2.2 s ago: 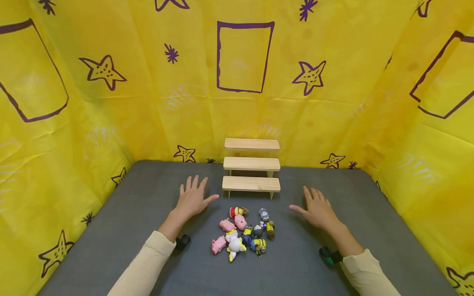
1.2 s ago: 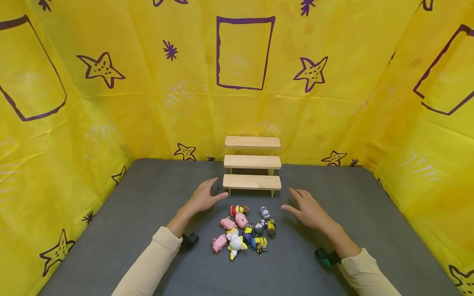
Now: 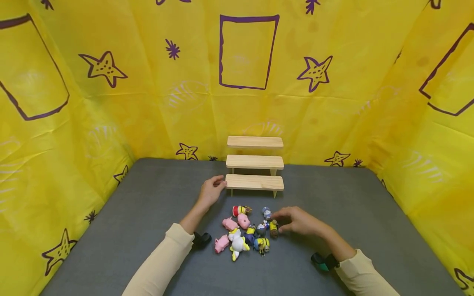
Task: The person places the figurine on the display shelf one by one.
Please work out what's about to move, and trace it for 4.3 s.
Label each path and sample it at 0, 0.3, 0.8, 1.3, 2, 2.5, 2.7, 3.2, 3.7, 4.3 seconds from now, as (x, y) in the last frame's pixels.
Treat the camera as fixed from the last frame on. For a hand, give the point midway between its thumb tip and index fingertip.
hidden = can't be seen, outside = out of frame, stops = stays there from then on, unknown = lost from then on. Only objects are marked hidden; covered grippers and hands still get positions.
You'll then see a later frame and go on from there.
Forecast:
yellow and brown minion figurine: (273, 228) (272, 228) (271, 231) (272, 231) (274, 207) (266, 184) (261, 179) (247, 173) (237, 172) (236, 172)
right hand: (272, 226) (271, 228) (271, 231) (272, 231) (274, 207) (265, 184) (259, 178) (245, 170) (233, 171) (231, 173)

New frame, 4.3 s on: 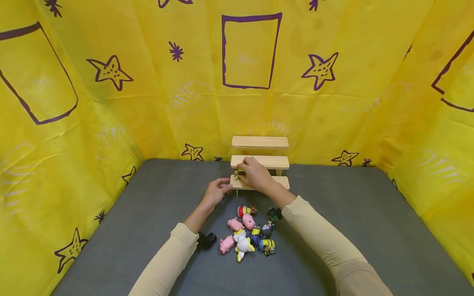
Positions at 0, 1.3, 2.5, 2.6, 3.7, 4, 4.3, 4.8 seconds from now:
light blue-haired figurine: (272, 214) (272, 214) (269, 198) (268, 195) (253, 176) stops
right hand: (236, 173) (267, 206) (266, 201) (265, 197) (250, 177) stops

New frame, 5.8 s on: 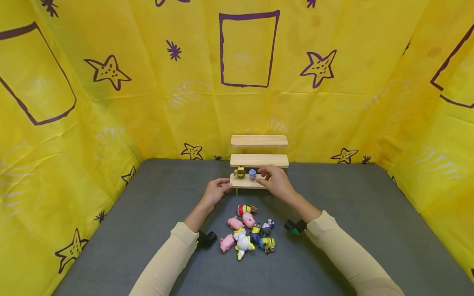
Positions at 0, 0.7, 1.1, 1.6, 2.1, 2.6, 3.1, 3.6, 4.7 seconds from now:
dark gray-haired figurine: (267, 227) (267, 227) (267, 227) (267, 228) (270, 230) (272, 234) (272, 221) (270, 204) (269, 180)
right hand: (255, 178) (260, 213) (260, 223) (262, 231) (268, 235) (270, 239) (267, 224) (266, 206) (264, 181)

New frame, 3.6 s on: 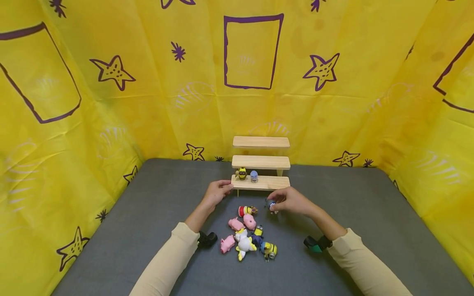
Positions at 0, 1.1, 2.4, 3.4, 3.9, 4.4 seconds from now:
dark gray-haired figurine: (272, 206) (270, 181) (267, 175) stops
right hand: (267, 207) (266, 183) (263, 175) (271, 177) (272, 208) (269, 240)

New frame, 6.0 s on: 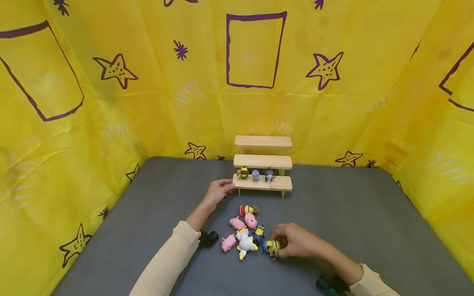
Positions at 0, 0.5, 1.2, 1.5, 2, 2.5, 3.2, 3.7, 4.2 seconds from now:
yellow and teal minion figurine: (272, 247) (275, 236) (280, 223) (281, 219) (285, 206) (289, 186) (286, 176) stops
right hand: (272, 252) (274, 240) (279, 226) (280, 220) (284, 206) (288, 186) (286, 174) (284, 175) (283, 175)

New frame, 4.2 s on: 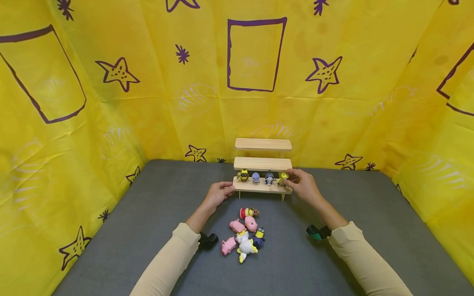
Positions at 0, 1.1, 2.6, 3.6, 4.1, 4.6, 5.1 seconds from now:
right hand: (283, 178) (284, 176) (244, 217) (246, 210) (245, 210) (243, 210) (246, 200)

